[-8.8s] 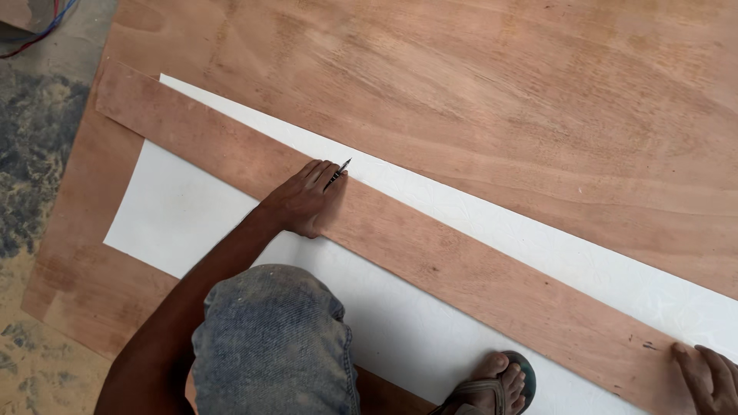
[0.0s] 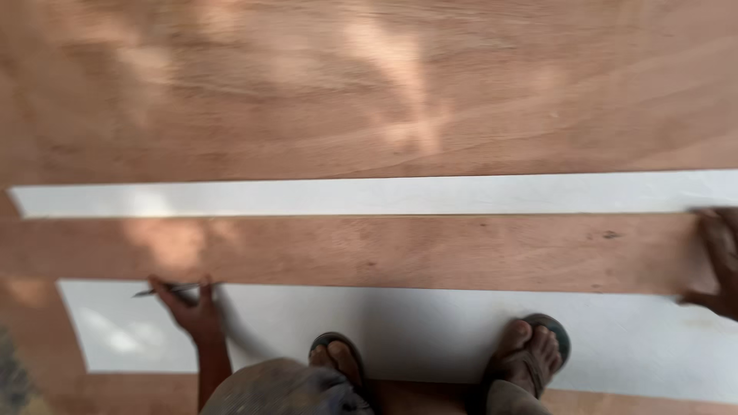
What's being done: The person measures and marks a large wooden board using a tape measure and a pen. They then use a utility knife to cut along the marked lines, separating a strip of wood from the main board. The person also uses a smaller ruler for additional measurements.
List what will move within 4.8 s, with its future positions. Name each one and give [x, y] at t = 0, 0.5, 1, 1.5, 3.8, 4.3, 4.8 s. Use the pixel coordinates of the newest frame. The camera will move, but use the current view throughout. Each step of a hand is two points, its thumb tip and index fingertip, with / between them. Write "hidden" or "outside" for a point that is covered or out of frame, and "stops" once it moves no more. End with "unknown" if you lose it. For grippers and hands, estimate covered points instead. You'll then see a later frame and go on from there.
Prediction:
long plywood strip: [404, 251] [434, 251] [470, 250] [514, 249] [521, 249] stops
black and silver pen: hidden [98, 329] [72, 265] [394, 248] [249, 252] [270, 253] [290, 180]

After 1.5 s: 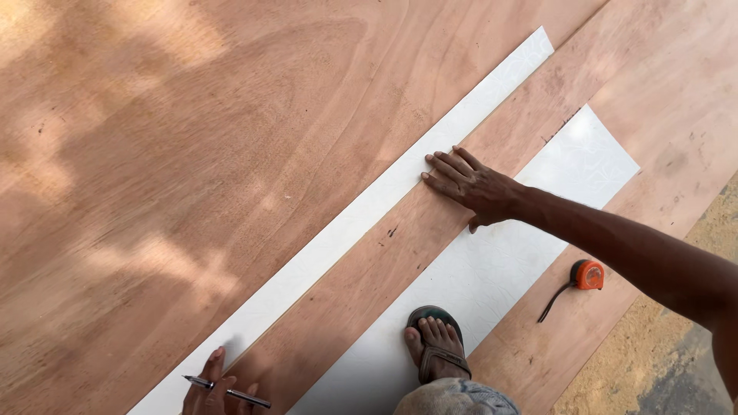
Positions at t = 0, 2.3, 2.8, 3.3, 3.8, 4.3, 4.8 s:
black and silver pen: [227, 391] outside outside outside [29, 360] [76, 167] [76, 167]
blue utility knife: hidden outside outside outside outside outside [34, 142]
left hand: [243, 386]/[220, 377] [188, 395]/[144, 394] outside [146, 365]/[132, 369] [93, 359]/[65, 374] [17, 144]/outside [34, 183]/[21, 177]

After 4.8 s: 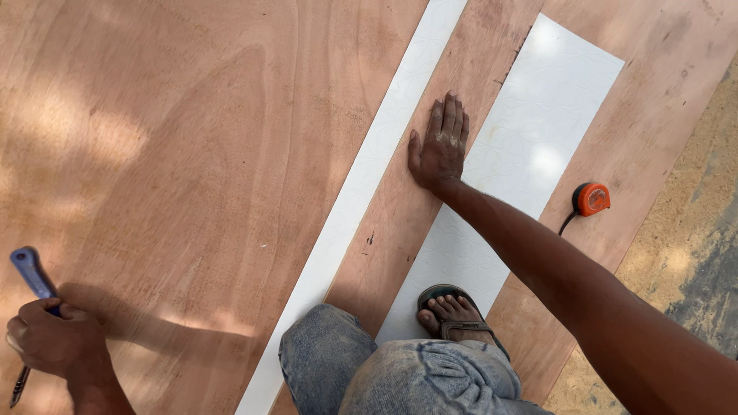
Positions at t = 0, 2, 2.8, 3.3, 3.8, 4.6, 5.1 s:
blue utility knife: [42, 288] outside outside outside outside outside outside
left hand: [63, 314]/[50, 315] outside outside outside outside outside outside

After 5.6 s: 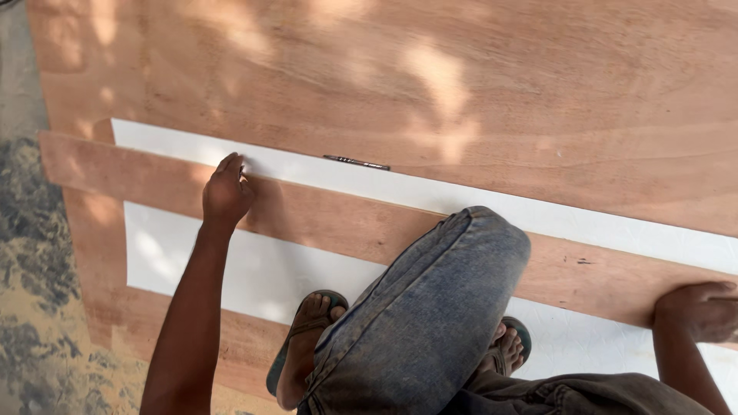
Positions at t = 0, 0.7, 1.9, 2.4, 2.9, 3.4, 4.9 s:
blue utility knife: [240, 173] [415, 91] [504, 90] [696, 82] [718, 79] [721, 93] outside
left hand: [245, 186]/[246, 158] [437, 91]/[434, 74] [516, 85]/[527, 63] [696, 90]/[710, 79] [715, 89]/[731, 79] [722, 99]/outside outside

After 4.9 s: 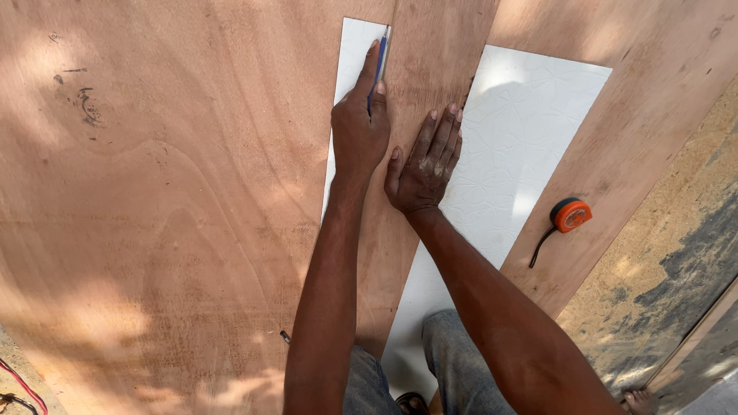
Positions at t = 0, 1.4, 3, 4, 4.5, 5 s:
blue utility knife: [378, 71] hidden [344, 274] hidden hidden [346, 305]
left hand: [384, 83]/[373, 44] [388, 90]/[376, 48] [342, 298]/[337, 266] [386, 89]/[384, 59] [376, 143]/[370, 105] [342, 333]/[340, 301]
right hand: [402, 146]/[439, 112] [402, 146]/[438, 113] [407, 143]/[434, 112] [405, 147]/[440, 114] [405, 143]/[441, 116] [418, 149]/[446, 121]

